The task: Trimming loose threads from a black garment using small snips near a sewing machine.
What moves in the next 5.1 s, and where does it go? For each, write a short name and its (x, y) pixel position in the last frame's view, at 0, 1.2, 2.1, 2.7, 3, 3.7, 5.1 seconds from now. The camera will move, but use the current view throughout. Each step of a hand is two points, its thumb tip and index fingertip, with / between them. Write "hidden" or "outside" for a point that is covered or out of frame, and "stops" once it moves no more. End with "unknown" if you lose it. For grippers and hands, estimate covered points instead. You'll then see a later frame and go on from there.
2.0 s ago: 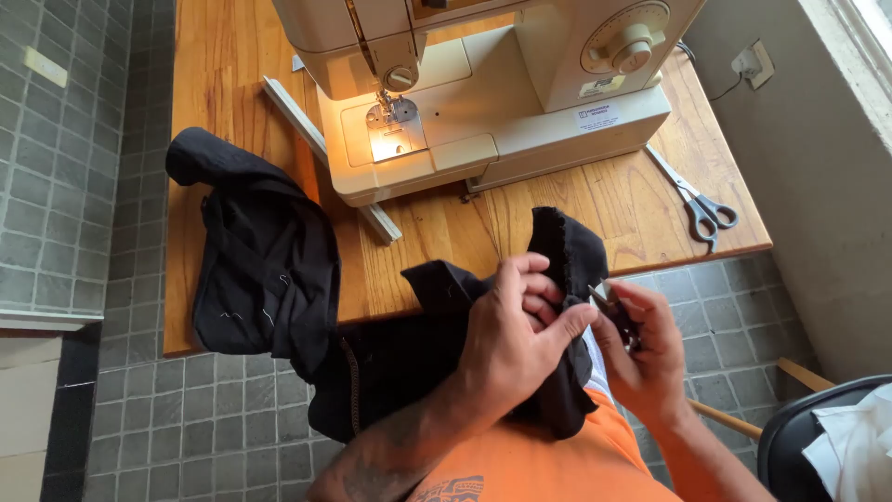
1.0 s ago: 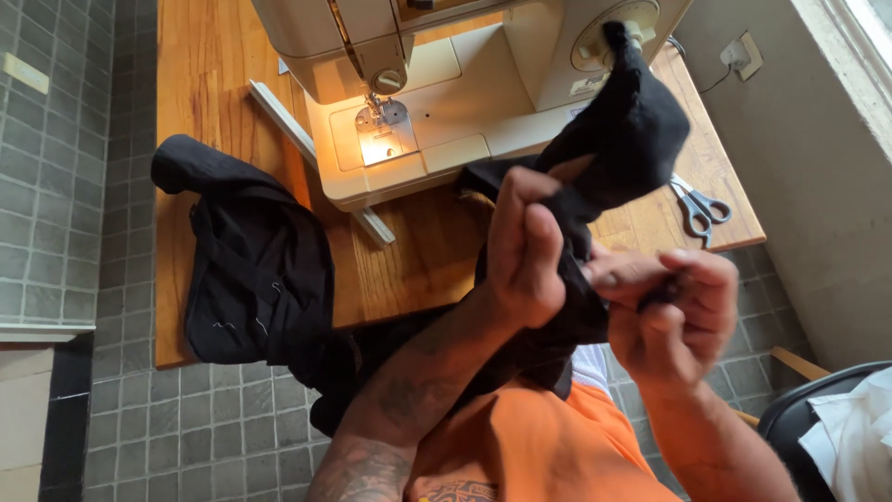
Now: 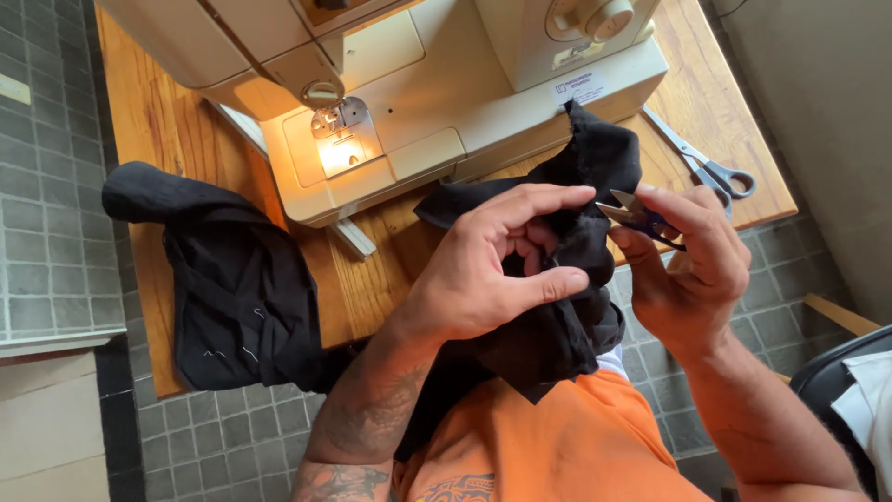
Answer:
black garment: (560, 307) (572, 312) (565, 316) (563, 319) (561, 323) (555, 328) (557, 331)
small thread snips: (638, 219) (646, 243) (640, 244) (635, 246) (616, 249) (633, 250) (636, 253)
left hand: (585, 279)/(590, 195) (609, 282)/(611, 212) (607, 283)/(609, 215) (610, 285)/(610, 217) (616, 289)/(617, 223) (608, 291)/(612, 225) (612, 299)/(620, 229)
right hand: (617, 219)/(643, 194) (652, 244)/(655, 220) (662, 232)/(650, 221) (642, 244)/(643, 225) (671, 248)/(632, 234) (654, 246)/(646, 228) (655, 269)/(646, 238)

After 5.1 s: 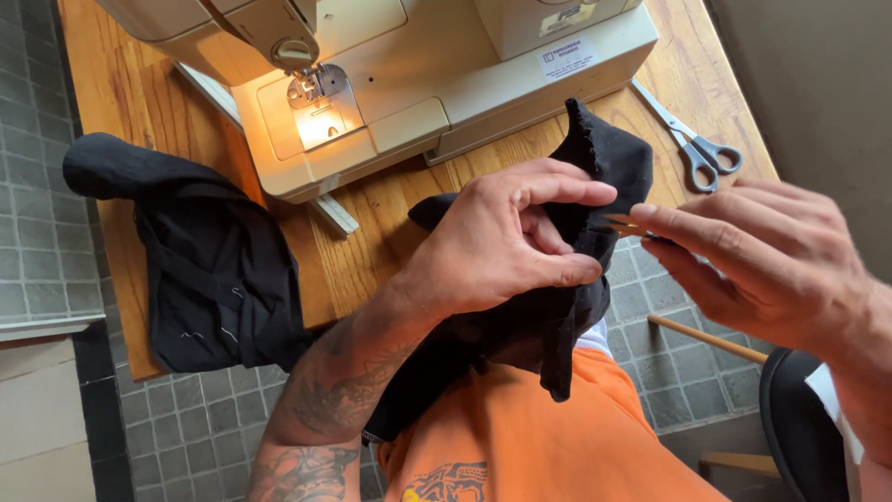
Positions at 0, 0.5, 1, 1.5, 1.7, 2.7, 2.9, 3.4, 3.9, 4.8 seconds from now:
black garment: (546, 304) (544, 303) (540, 308) (545, 310) (546, 311) (545, 313) (544, 317) (543, 320) stops
small thread snips: (627, 224) (611, 232) (597, 240) (616, 241) (616, 239) (614, 243) (609, 245) (616, 243) (605, 247) (602, 243)
left hand: (602, 271)/(612, 201) (599, 274)/(609, 202) (591, 278)/(615, 210) (586, 287)/(609, 201) (587, 288)/(611, 202) (589, 289)/(613, 203) (590, 294)/(619, 209) (587, 297)/(616, 207) stops
right hand: (646, 241)/(638, 208) (638, 241)/(618, 210) (630, 248)/(611, 225) (635, 248)/(628, 229) (631, 250)/(631, 225) (635, 250)/(626, 230) (633, 250)/(621, 228) (638, 249)/(633, 231) (634, 256)/(620, 233) (632, 256)/(619, 231)

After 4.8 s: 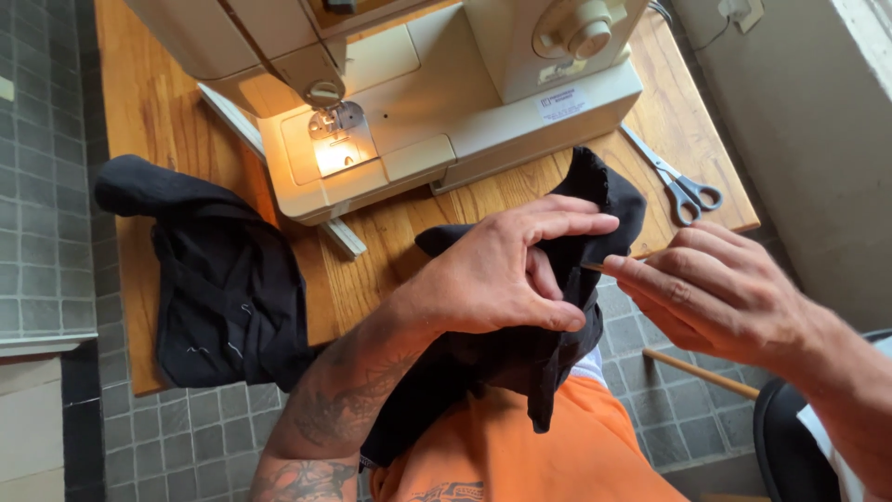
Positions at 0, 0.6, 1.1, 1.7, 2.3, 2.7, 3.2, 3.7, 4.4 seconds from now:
black garment: (537, 342) (541, 347) (578, 273) (580, 301) (569, 312) (562, 313) stops
small thread snips: (595, 266) (689, 233) (648, 200) (652, 176) (625, 288) (606, 286) (604, 287) (584, 287) (607, 293)
left hand: (582, 322)/(614, 232) (575, 322)/(615, 224) (602, 293)/(568, 279) (583, 329)/(564, 330) (557, 326)/(519, 327) (555, 327)/(520, 325) (552, 328)/(520, 322) (563, 337)/(532, 332) (555, 335)/(519, 331)
right hand: (623, 279)/(610, 255) (625, 238)/(633, 197) (612, 214)/(649, 247) (611, 192)/(614, 207) (638, 298)/(635, 256) (621, 293)/(613, 258) (620, 292)/(610, 259) (614, 293)/(599, 267) (626, 301)/(614, 267)

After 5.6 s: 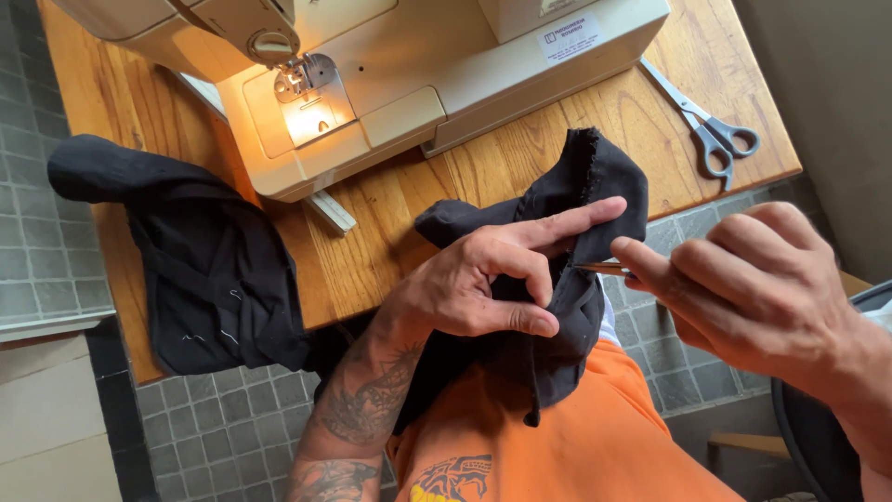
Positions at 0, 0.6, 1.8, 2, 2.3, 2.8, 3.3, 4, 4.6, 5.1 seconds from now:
black garment: (564, 304) (567, 302) (563, 309) (563, 311) (563, 308) (560, 308) (560, 308) (562, 307) (557, 272) (647, 154)
small thread snips: (606, 268) (600, 265) (607, 271) (600, 274) (605, 274) (602, 273) (600, 272) (692, 224) (656, 190) (738, 177)
left hand: (558, 328)/(524, 320) (556, 330)/(524, 321) (548, 333)/(521, 329) (548, 333)/(518, 329) (547, 332)/(518, 329) (545, 332)/(516, 327) (543, 334)/(516, 327) (544, 341)/(525, 333) (589, 325)/(540, 311) (855, 484)/(778, 388)
right hand: (641, 268)/(620, 240) (647, 268)/(616, 243) (636, 271)/(618, 248) (648, 269)/(613, 252) (634, 274)/(616, 249) (632, 275)/(614, 246) (627, 278)/(612, 246) (655, 246)/(661, 214) (587, 207)/(605, 223) (752, 272)/(793, 234)

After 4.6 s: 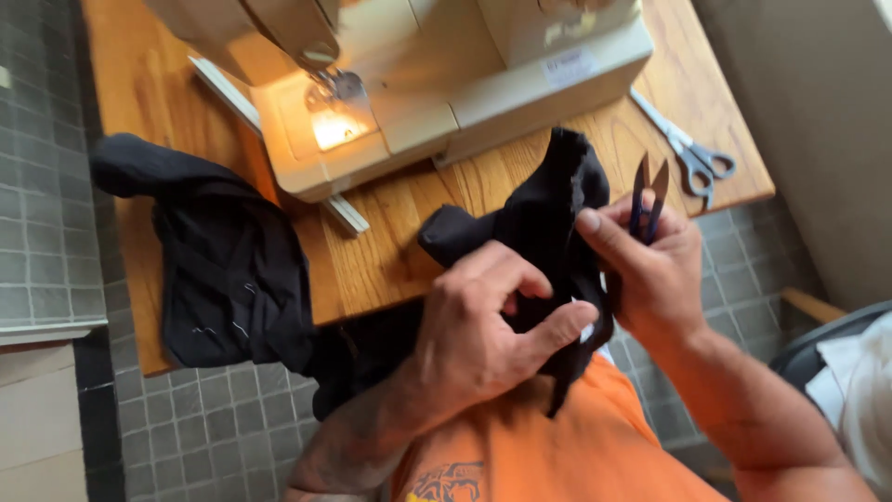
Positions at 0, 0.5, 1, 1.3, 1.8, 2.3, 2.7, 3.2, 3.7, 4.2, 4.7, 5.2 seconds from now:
black garment: (557, 272) (638, 166) (605, 283) (565, 289) (504, 271) (503, 264) (509, 249) (535, 225) stops
small thread snips: (647, 202) (717, 188) (825, 167) (696, 179) (594, 158) (629, 203) (578, 158) (586, 214) (568, 213) (555, 213) (556, 226) (566, 228)
left hand: (588, 311)/(543, 304) (803, 381)/(748, 332) (602, 234)/(592, 252) (556, 253)/(544, 274) (467, 197)/(476, 223) (464, 280)/(461, 273) (466, 239)/(462, 255) (514, 212)/(506, 238) (515, 206)/(505, 237) (509, 200)/(500, 233) (506, 199)/(501, 232) (507, 207)/(501, 240)
right hand: (585, 217)/(601, 232) (736, 286)/(770, 249) (701, 155)/(720, 186) (619, 198)/(621, 206) (552, 143)/(558, 154) (557, 181)/(581, 201) (535, 164)/(549, 188) (595, 232)/(600, 186) (580, 221)/(577, 189) (571, 223)/(567, 196) (577, 234)/(573, 209) (587, 240)/(586, 208)

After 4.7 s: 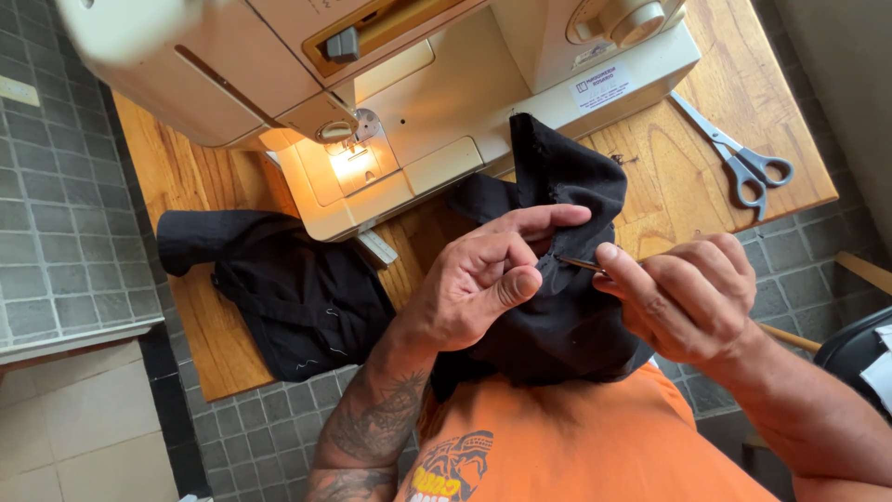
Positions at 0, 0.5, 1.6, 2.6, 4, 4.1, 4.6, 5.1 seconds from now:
small thread snips: (587, 265) (598, 269) (597, 268) (594, 270) (595, 276) (598, 275) (588, 272) (605, 277)
left hand: (534, 278)/(529, 295) (536, 287)/(530, 303) (542, 294)/(534, 309) (542, 289)/(531, 305) (547, 301)/(527, 313) (546, 299)/(527, 314) (557, 314)/(540, 322) (537, 300)/(521, 314)
right hand: (610, 273)/(604, 249) (620, 281)/(618, 248) (619, 278)/(614, 248) (617, 280)/(612, 253) (616, 282)/(614, 258) (619, 282)/(617, 256) (619, 282)/(608, 259) (621, 289)/(620, 257)

